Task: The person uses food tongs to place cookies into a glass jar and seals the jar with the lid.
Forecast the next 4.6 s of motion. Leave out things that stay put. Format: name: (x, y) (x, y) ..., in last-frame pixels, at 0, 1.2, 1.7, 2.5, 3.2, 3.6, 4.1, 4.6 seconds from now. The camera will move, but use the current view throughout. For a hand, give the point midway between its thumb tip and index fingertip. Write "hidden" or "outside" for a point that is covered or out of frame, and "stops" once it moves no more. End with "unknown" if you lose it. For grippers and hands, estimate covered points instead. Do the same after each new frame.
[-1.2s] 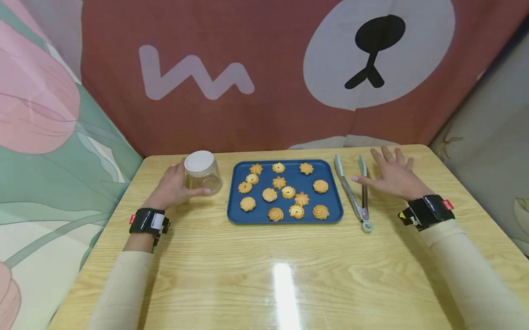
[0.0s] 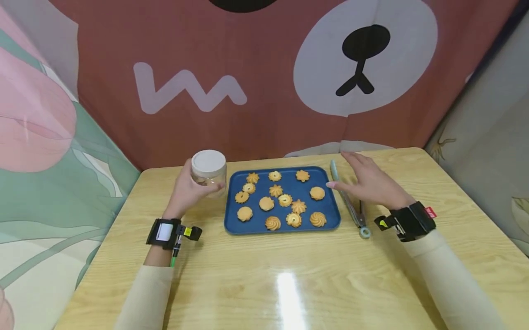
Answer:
clear glass jar: (211, 179) (275, 213) (274, 214) (271, 214) (272, 217) (268, 215) (254, 194) (228, 178)
white jar lid: (208, 162) (291, 211) (289, 213) (286, 213) (288, 216) (284, 215) (292, 201) (290, 218)
left hand: (215, 171) (285, 214) (282, 213) (278, 213) (279, 217) (275, 214) (258, 195) (237, 178)
right hand: (338, 167) (287, 213) (292, 198) (286, 213) (286, 214) (285, 217) (293, 204) (290, 220)

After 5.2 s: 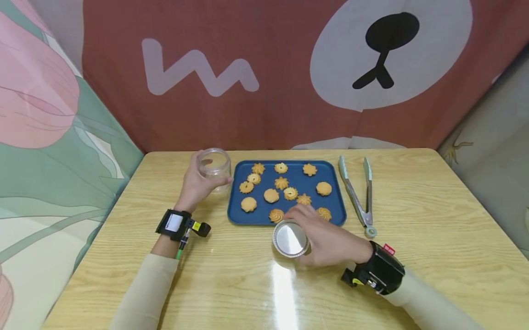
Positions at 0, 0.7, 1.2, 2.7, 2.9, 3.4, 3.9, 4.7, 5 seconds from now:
white jar lid: (291, 238) (287, 249) stops
mint-tipped food tongs: (360, 195) (360, 195) (360, 195) (360, 195) (360, 195) (362, 190) (373, 155) (366, 182) (365, 188)
right hand: (290, 242) (288, 251) (287, 242) (360, 189) (358, 200) (362, 197) (372, 154) (357, 185) (356, 193)

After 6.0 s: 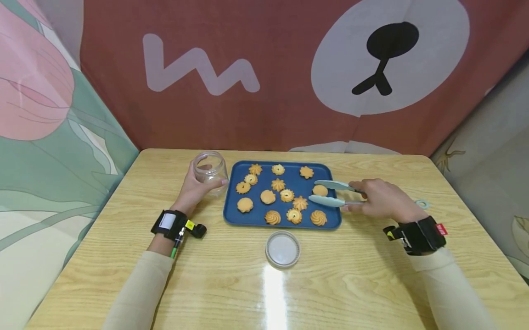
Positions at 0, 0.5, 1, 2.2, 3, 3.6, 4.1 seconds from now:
mint-tipped food tongs: (358, 196) (360, 197) (359, 195) (337, 177) (305, 163) (277, 160) (249, 157)
round scalloped cookie: (320, 191) (320, 190) (319, 189) (295, 171) (263, 159) (236, 158) (211, 155)
right hand: (348, 197) (350, 196) (349, 196) (325, 178) (292, 165) (264, 163) (239, 159)

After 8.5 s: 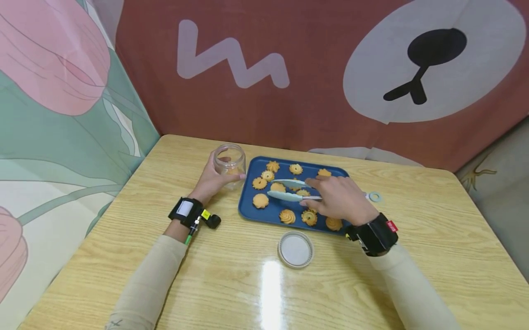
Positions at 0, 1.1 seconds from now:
mint-tipped food tongs: (318, 192) (303, 176)
round scalloped cookie: (278, 188) (262, 170)
right hand: (305, 195) (291, 178)

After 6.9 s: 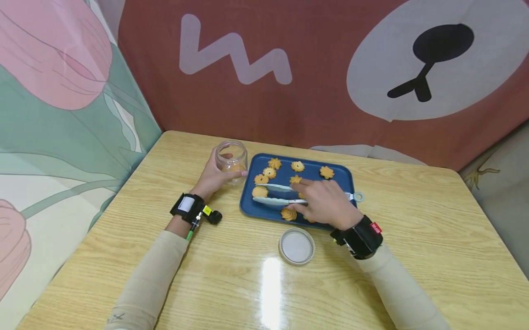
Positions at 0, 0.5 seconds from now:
mint-tipped food tongs: (303, 196) (308, 174)
round scalloped cookie: (260, 192) (262, 166)
right hand: (291, 199) (296, 177)

